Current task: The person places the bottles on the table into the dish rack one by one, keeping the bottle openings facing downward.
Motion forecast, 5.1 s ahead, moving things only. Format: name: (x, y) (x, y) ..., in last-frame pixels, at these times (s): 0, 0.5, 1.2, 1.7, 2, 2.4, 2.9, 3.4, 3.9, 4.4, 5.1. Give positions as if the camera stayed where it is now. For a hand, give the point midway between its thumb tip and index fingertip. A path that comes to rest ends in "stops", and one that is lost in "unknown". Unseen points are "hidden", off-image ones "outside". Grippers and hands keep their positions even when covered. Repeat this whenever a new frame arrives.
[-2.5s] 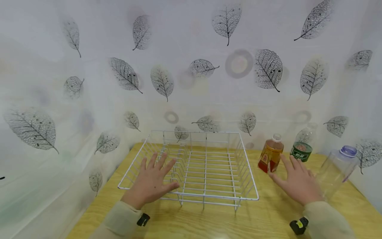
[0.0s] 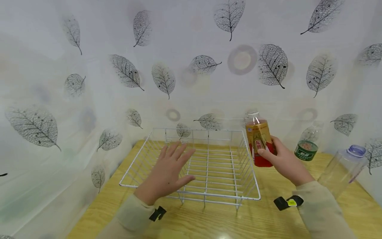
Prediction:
tea bottle with red and gold label: (259, 140) (228, 151) (211, 165) (212, 167) (210, 164) (213, 155) (215, 154) (220, 157) (221, 157) (223, 158) (224, 159)
left hand: (195, 163) (212, 159) (213, 168) (215, 169) (212, 165) (211, 156) (214, 153) (219, 158) (216, 158) (180, 156) (136, 156)
right hand: (262, 142) (235, 152) (215, 166) (215, 167) (216, 159) (225, 145) (222, 145) (219, 148) (219, 149) (222, 149) (223, 149)

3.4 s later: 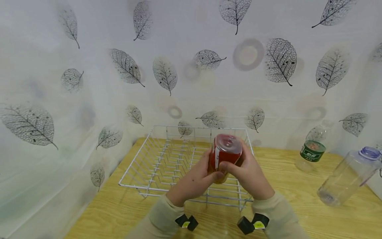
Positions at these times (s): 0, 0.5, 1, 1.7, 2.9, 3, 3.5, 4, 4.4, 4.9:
tea bottle with red and gold label: (224, 159) (225, 159) (228, 160) (228, 161) (231, 154) (231, 149) (212, 129) (203, 131) stops
left hand: (223, 159) (219, 159) (182, 156) (136, 155) (136, 161) stops
right hand: (223, 149) (223, 150) (226, 149) (227, 150) (231, 142) (230, 138) (213, 118) (204, 119) (202, 122) (205, 122)

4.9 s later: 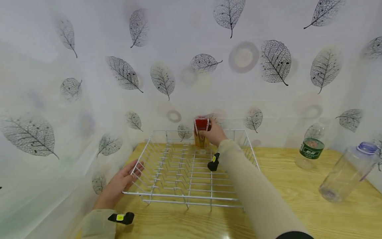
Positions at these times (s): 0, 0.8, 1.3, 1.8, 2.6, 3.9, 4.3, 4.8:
clear Ganten bottle with purple neck: (349, 172) (349, 172) (349, 172) (349, 172) (349, 172) (349, 173) (348, 172) (327, 162)
right hand: (204, 125) (209, 121) (226, 111) (273, 113) outside (338, 179) (336, 177) (319, 170)

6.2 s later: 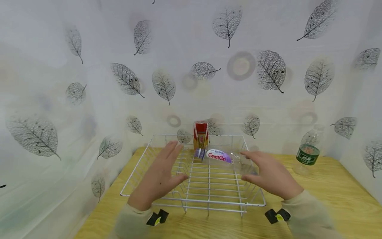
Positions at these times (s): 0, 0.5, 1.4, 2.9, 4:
clear Ganten bottle with purple neck: (226, 163) (216, 174) (215, 174) (227, 169) (234, 166)
left hand: (185, 160) (214, 173) (212, 175) (226, 179) (160, 164)
right hand: (240, 164) (225, 174) (222, 171) (227, 158) (234, 152)

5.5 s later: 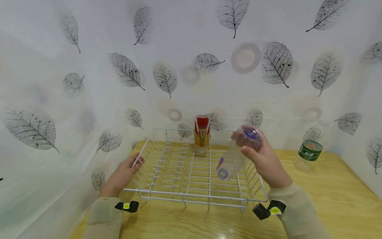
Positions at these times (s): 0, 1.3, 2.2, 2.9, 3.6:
clear Ganten bottle with purple neck: (238, 153) (220, 129) stops
right hand: (240, 137) (221, 110) (219, 117) (232, 117) (254, 120)

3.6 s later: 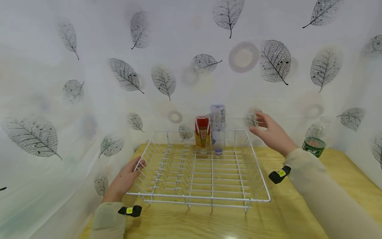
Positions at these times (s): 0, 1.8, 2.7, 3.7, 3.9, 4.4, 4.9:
clear bottle with green label: (315, 144) hidden (306, 136) (242, 144) (235, 152) (220, 177) (208, 187)
left hand: (140, 162) (140, 162) (139, 162) (151, 153) (159, 155) (194, 181) (206, 190)

